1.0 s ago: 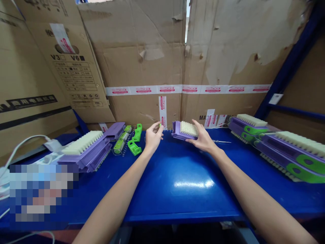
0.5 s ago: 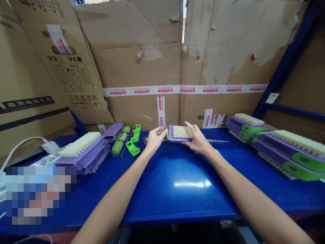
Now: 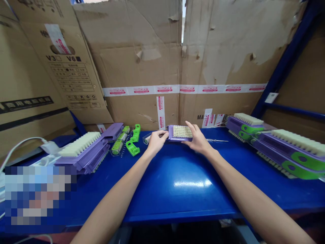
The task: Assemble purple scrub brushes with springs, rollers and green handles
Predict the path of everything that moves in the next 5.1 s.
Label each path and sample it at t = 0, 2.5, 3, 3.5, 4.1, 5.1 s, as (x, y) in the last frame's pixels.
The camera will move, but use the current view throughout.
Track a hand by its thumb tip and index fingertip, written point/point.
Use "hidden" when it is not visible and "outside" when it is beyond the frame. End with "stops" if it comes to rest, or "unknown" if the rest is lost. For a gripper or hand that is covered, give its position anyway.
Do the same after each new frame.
green spring insert: (165, 134) (175, 128) (175, 128) (175, 128) (175, 128) (172, 131)
white roller in green holder: (148, 140) (148, 140) (148, 140) (148, 140) hidden (155, 136)
clear plastic roller cap: (145, 140) (145, 140) (145, 140) (145, 140) hidden (156, 136)

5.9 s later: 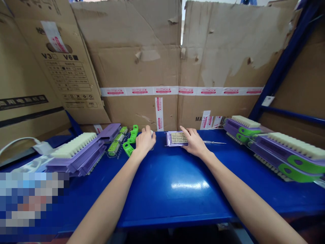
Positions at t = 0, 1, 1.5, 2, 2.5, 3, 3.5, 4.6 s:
purple scrub brush body with white bristles: (177, 139) (178, 140) (178, 141) (180, 142) (182, 143) stops
white roller in green holder: (152, 136) (164, 139) (165, 141) (165, 141) (165, 140) (166, 141) stops
clear plastic roller cap: (153, 138) hidden hidden (147, 142) stops
left hand: (155, 133)/(151, 131) (165, 139)/(164, 133) (166, 139)/(164, 134) (166, 138)/(165, 134) (168, 136)/(166, 133) (168, 141)/(167, 136) (168, 140)/(166, 136) (168, 142)/(167, 142)
right hand: (182, 145)/(180, 126) (182, 146)/(181, 131) (177, 143)/(180, 128) (177, 143)/(181, 129) (180, 138)/(184, 131) (180, 138)/(186, 134) (179, 139)/(185, 134) (180, 139)/(187, 137)

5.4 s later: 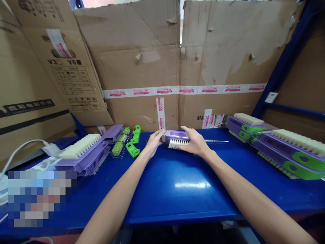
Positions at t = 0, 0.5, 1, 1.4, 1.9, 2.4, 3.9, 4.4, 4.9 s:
purple scrub brush body with white bristles: (178, 138) (178, 137) (179, 136) (185, 131) (181, 135) (180, 141) (184, 144) (182, 141) (181, 143)
white roller in green holder: (164, 136) (164, 134) (168, 128) (175, 123) (170, 126) (167, 136) (169, 142) (166, 141) hidden
clear plastic roller cap: hidden hidden hidden (158, 145) (157, 140) (161, 137) (168, 142) (165, 142) (164, 146)
left hand: (166, 129)/(168, 132) (165, 127)/(170, 131) (172, 127)/(173, 125) (164, 133)/(160, 134) (158, 136)/(155, 135) (165, 132)/(160, 132) (172, 142)/(169, 135) (169, 138)/(167, 135) (168, 139)/(165, 139)
right hand: (178, 146)/(180, 126) (178, 144)/(182, 124) (177, 144)/(182, 124) (182, 137)/(193, 119) (179, 139)/(187, 122) (178, 145)/(182, 126) (182, 138)/(183, 129) (198, 124)/(189, 127) (192, 128)/(186, 129)

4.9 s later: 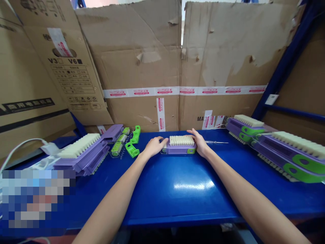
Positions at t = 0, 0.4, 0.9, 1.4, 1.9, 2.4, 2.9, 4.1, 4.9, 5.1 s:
purple scrub brush body with white bristles: (181, 144) (179, 143) (181, 143) (176, 141) (173, 139) stops
purple scrub brush housing: (113, 132) (113, 132) (113, 132) (113, 132) (113, 132) (113, 132) (113, 132) (117, 129) (141, 115) (159, 127)
white roller in green holder: hidden hidden hidden hidden (182, 145) (178, 149) (179, 149) (174, 148) stops
clear plastic roller cap: (164, 146) (163, 139) (165, 138) (174, 142) (183, 147) (178, 150) (179, 150) (174, 151) stops
left hand: (167, 140)/(165, 139) (168, 147)/(163, 135) (172, 141)/(163, 133) (183, 152)/(176, 136) (163, 141)/(169, 134) (179, 148)/(174, 139) (180, 147)/(172, 136) (124, 130)/(115, 127) (145, 120)/(137, 115) (162, 130)/(154, 124)
right hand: (192, 129)/(186, 130) (193, 128)/(186, 130) (193, 129)/(187, 130) (191, 130)/(187, 131) (183, 136)/(183, 130) (182, 138)/(181, 132) (181, 138)/(179, 132) stops

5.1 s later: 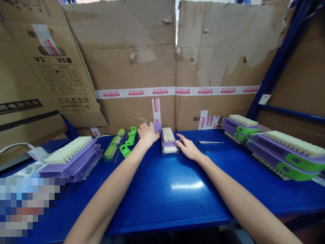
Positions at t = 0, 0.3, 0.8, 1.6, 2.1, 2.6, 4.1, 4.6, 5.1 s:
purple scrub brush body with white bristles: (169, 139) (168, 139) (168, 139) (168, 139) (173, 139) (117, 116) (110, 133) (109, 132) hidden
purple scrub brush housing: (154, 129) (153, 130) (147, 134) stops
white roller in green holder: (170, 149) (169, 149) (174, 149) (167, 122) (180, 129) hidden hidden hidden hidden
clear plastic roller cap: (171, 152) (169, 153) (175, 152) (168, 121) (181, 127) hidden hidden hidden hidden
left hand: (158, 131)/(150, 125) (156, 134)/(150, 128) (174, 165)/(179, 144) (172, 125)/(165, 116) (174, 147)/(168, 129) (125, 118)/(111, 111) (120, 130)/(105, 125) (121, 131)/(102, 126) unknown
right hand: (176, 141)/(175, 134) (174, 142)/(174, 133) (183, 132)/(179, 131) (179, 133)/(175, 130) (186, 130)/(178, 133) (184, 131)/(179, 132) stops

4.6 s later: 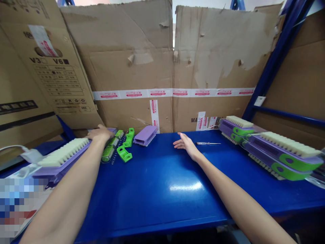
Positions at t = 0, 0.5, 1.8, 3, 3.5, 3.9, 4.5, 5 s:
purple scrub brush body with white bristles: (107, 134) hidden (96, 126) (104, 137) (105, 137) (106, 136) (100, 140) (100, 140)
purple scrub brush housing: (145, 136) (145, 136) (145, 136) (145, 136) (145, 136) (145, 136) (163, 136) (164, 147)

